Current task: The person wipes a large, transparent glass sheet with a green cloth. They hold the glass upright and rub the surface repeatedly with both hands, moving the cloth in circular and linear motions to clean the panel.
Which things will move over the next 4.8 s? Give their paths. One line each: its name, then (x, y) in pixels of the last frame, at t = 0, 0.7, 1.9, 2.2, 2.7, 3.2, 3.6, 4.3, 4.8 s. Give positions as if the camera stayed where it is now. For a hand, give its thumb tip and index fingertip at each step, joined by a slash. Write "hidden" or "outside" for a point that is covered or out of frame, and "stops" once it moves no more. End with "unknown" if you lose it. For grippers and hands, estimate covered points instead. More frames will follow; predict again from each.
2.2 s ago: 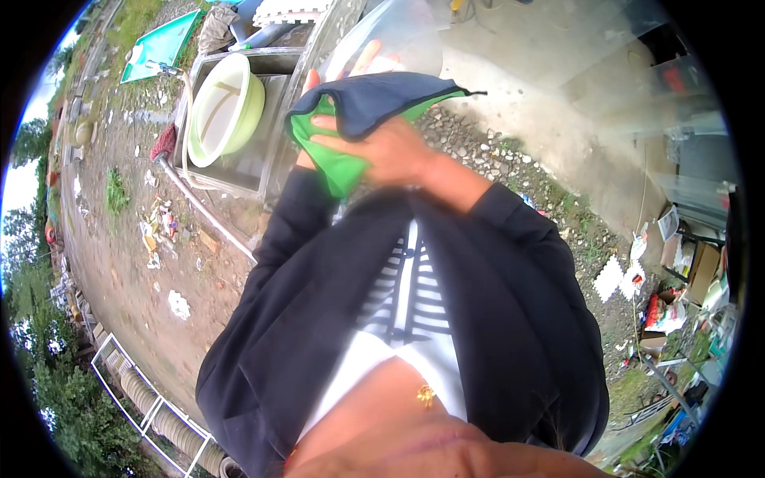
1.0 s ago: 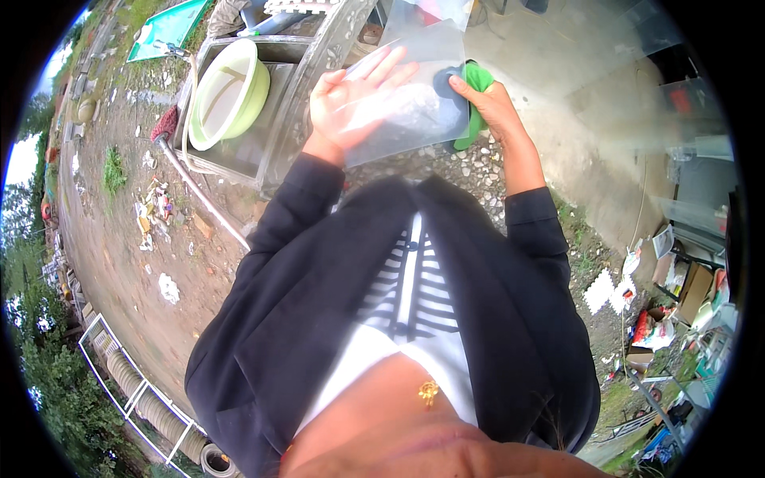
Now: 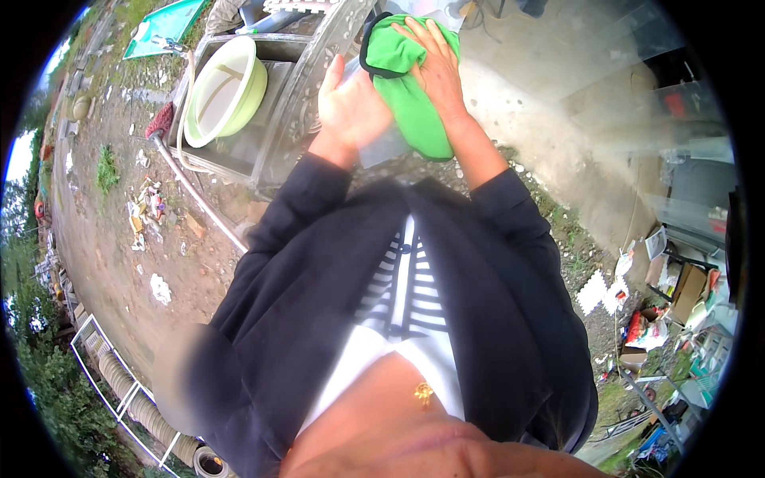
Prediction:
green and gray cloth: (409, 81) (459, 90) (493, 39) (377, 91) (440, 111) (427, 110) (373, 152) (354, 32) (345, 75)
transparent plastic curtain strip: (385, 114) (383, 78) (395, 68) (414, 36) (392, 83) (424, 41) (402, 75) (386, 123) (375, 117)
left hand: (336, 56)/(389, 41) (307, 63)/(358, 36) (321, 60)/(366, 30) (344, 61)/(391, 42) (345, 103)/(390, 89) (380, 88)/(357, 68) (389, 106)/(399, 99) (333, 67)/(372, 57) (338, 102)/(373, 89)
right hand: (394, 59)/(385, 31) (482, 63)/(483, 49) (455, 55)/(455, 43) (384, 101)/(370, 73) (466, 74)/(446, 80) (415, 127)/(418, 123) (378, 178)/(385, 169) (375, 46)/(363, 22) (377, 76)/(350, 61)

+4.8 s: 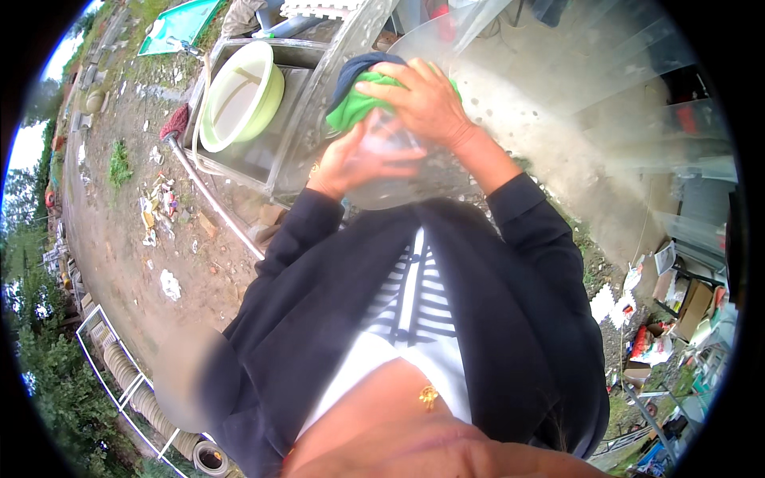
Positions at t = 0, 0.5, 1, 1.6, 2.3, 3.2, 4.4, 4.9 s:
green and gray cloth: (365, 93) (345, 69) (462, 54) (461, 52) (503, 148) (489, 132) (424, 125) (470, 127)
transparent plastic curtain strip: (394, 137) (370, 132) (379, 112) (373, 116) (364, 117) (346, 71) (376, 89) (420, 104)
left hand: (357, 121)/(393, 107) (350, 140)/(374, 120) (317, 152)/(336, 131) (311, 154)/(332, 134) (302, 136)/(321, 115) (283, 40)/(298, 9) (263, 27)/outside (374, 91)/(420, 76)
right hand: (397, 95)/(371, 79) (389, 95)/(361, 79) (465, 60)/(458, 39) (465, 59)/(459, 45) (494, 122)/(488, 111) (492, 123)/(491, 114) (437, 125)/(434, 126) (470, 104)/(469, 111)

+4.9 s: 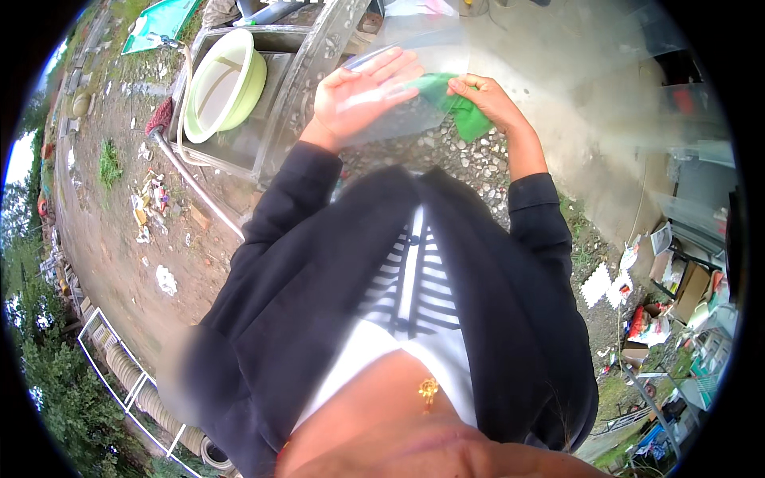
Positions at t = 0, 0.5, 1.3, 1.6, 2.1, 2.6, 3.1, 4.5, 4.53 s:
green and gray cloth: (457, 103) (410, 53) (493, 49) (372, 110) (482, 183) hidden hidden outside outside
transparent plastic curtain strip: (404, 81) (432, 38) (399, 69) (407, 44) (419, 20) hidden hidden hidden hidden
left hand: (352, 69)/(400, 51) (359, 39)/(407, 28) (347, 65)/(386, 44) (358, 52)/(399, 41) (415, 127)/(421, 127) (445, 135)/(443, 137) (435, 128)/(436, 131) outside outside
right hand: (456, 79)/(454, 86) (389, 89)/(384, 56) (484, 54)/(494, 29) (395, 140)/(371, 129) (482, 176)/(482, 171) (502, 192)/(501, 190) (511, 182)/(509, 181) unknown

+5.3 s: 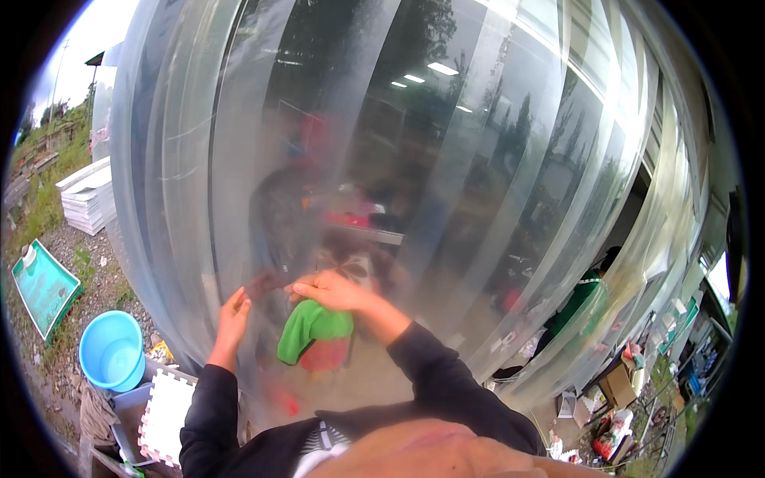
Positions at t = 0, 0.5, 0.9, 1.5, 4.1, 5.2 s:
green and gray cloth: (313, 327) (348, 346) (457, 189) (305, 59) (360, 130) (333, 196)
transparent plastic curtain strip: (287, 227) (304, 222) (319, 195) (304, 191) (306, 209) (305, 251)
left hand: (247, 299)/(239, 287) (240, 262)/(262, 249) (279, 269)/(285, 273) (264, 288)/(274, 292) (271, 294)/(279, 296) (305, 294)/(313, 291)
right hand: (298, 287)/(292, 290) (323, 313)/(314, 310) (521, 167)/(518, 150) (307, 87)/(298, 66) (344, 151)/(326, 130) (311, 167)/(294, 152)

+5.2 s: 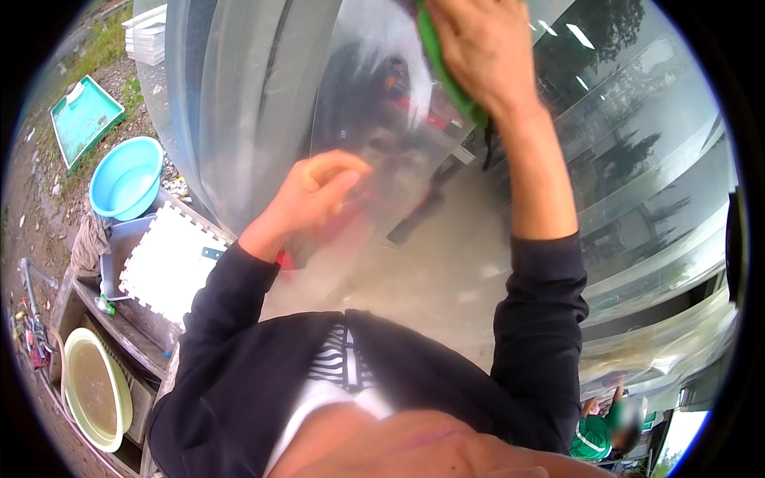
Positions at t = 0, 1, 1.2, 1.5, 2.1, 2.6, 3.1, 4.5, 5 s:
green and gray cloth: (445, 66) (301, 244) (284, 220) (391, 125) (260, 275) (346, 117) (347, 191) (342, 238) (316, 291)
transparent plastic curtain strip: (377, 119) (364, 151) (357, 145) (313, 172) (343, 184) (303, 204) (292, 222) (305, 271) (328, 222)
left hand: (352, 171)/(364, 171) (296, 241)/(301, 214) (285, 250)/(294, 221) (274, 264)/(294, 238) (261, 278)/(269, 243) (252, 272)/(269, 237) (244, 266)/(262, 233) (240, 253)/(252, 220) (247, 255)/(261, 242)
right hand: (430, 18)/outside (301, 257)/(297, 237) (295, 234)/(289, 215) (394, 46)/(396, 15) (261, 291)/(255, 271) (359, 124)/(371, 109) (337, 210)/(346, 172) (363, 243)/(357, 211) (323, 313)/(327, 301)

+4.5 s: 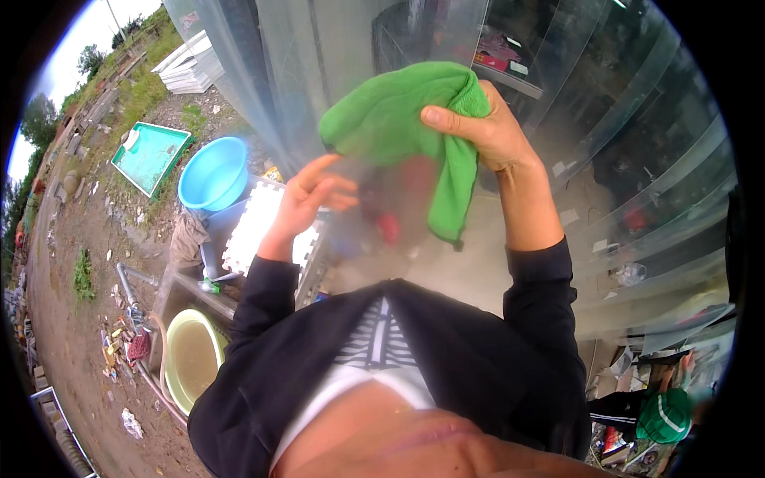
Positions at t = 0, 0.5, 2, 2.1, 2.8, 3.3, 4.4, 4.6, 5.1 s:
green and gray cloth: (406, 119) (406, 206) (409, 362) (406, 371) (403, 417) (441, 405) (315, 387) (321, 432) (311, 344)
transparent plastic curtain strip: (388, 173) (404, 142) (414, 318) (411, 327) (368, 338) (388, 341) (337, 418) (338, 367) (330, 397)
left hand: (330, 181)/(336, 154) (337, 187)/(349, 177) (360, 356)/(370, 355) (359, 364)/(368, 362) (356, 399)/(377, 396) (349, 392)/(394, 379) (323, 423)/(371, 421) (332, 441)/(347, 403) (326, 417)/(376, 422)
right hand: (423, 116)/(413, 98) (416, 225)/(418, 214) (409, 369)/(414, 360) (408, 378)/(413, 369) (397, 418)/(398, 408) (437, 399)/(441, 389) (334, 411)/(327, 395) (334, 444)/(327, 436) (303, 354)/(293, 343)

